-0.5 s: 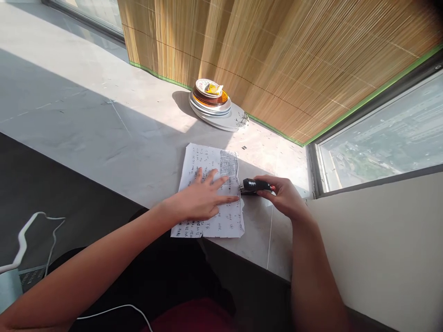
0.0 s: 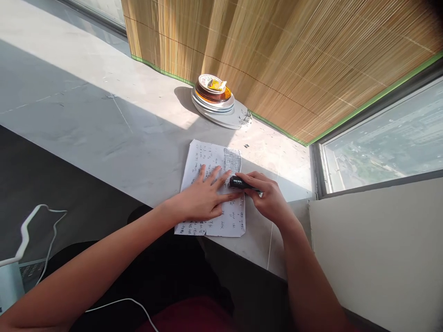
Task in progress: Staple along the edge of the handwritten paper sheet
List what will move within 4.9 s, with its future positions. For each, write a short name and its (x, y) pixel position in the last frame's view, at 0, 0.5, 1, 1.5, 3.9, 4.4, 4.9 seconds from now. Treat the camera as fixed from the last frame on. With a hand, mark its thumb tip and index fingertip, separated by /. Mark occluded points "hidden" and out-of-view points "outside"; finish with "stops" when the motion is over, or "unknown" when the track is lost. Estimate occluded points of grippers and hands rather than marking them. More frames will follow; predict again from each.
black stapler with orange button: (244, 185) (241, 184) (239, 185) (238, 186) (174, 160) (174, 160) (178, 163)
right hand: (248, 188)/(233, 174) (246, 188)/(232, 175) (245, 188)/(232, 176) (244, 188)/(228, 179) (173, 135)/(181, 125) (182, 137)/(185, 126) (174, 176)/(183, 160)

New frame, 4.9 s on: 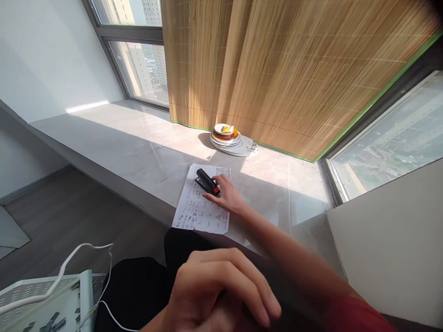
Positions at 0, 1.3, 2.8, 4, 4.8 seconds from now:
black stapler with orange button: (208, 183) (214, 180) (214, 180) (209, 184) (216, 179)
right hand: (206, 191)/(211, 181) (230, 175)/(224, 175) (229, 175)/(223, 175) (215, 188)/(214, 186) (219, 183)/(222, 181)

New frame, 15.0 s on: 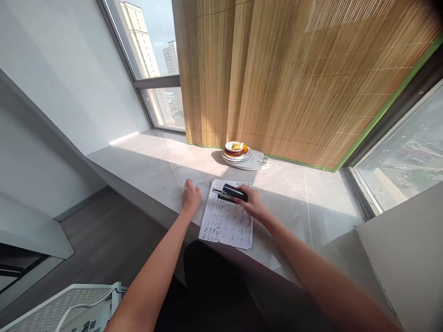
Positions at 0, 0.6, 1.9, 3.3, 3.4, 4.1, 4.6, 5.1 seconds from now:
black stapler with orange button: (233, 194) (226, 202) (226, 199) stops
left hand: (196, 186)/(194, 181) (193, 191)/(196, 188) (209, 194)/(206, 191) (207, 191)/(210, 194) (208, 193)/(212, 192) (212, 196)/(214, 195) (215, 198)/(216, 193) (218, 203)/(218, 200)
right hand: (235, 197)/(235, 194) (229, 206)/(228, 203) (228, 203)/(225, 196) stops

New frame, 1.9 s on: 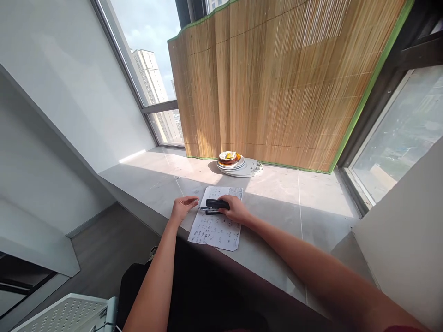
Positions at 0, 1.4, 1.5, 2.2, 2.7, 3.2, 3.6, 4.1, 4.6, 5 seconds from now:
left hand: (199, 202)/(198, 199) (196, 199)/(201, 201) (198, 200)/(203, 200) (202, 203)/(205, 203) (205, 205)/(207, 200) (208, 210)/(209, 207) stops

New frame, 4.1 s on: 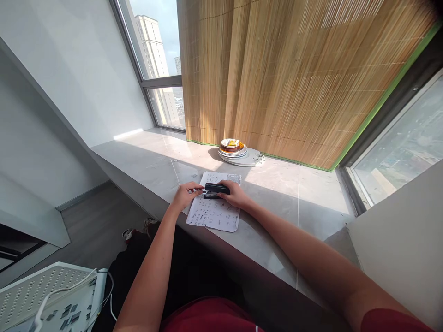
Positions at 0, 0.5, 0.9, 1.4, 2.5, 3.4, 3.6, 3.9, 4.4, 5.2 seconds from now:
black stapler with orange button: (217, 190) (217, 190) (217, 191) (217, 190) (215, 198) (213, 198) (215, 200) (217, 202) stops
left hand: (203, 190)/(204, 188) (203, 191)/(204, 187) (205, 191)/(205, 190) (206, 193)/(206, 191) (205, 200)/(204, 191) (198, 194)/(204, 188) (200, 193)/(207, 189) (202, 196)/(208, 191) (201, 193)/(205, 192) (181, 180)/(194, 180)
right hand: (219, 194)/(216, 187) (219, 194)/(215, 188) (219, 194)/(216, 188) (219, 194)/(216, 188) (214, 202)/(212, 194) (216, 204)/(213, 192) (224, 207)/(218, 194) (229, 206)/(228, 200) (233, 196)/(232, 204) (228, 198)/(228, 195)

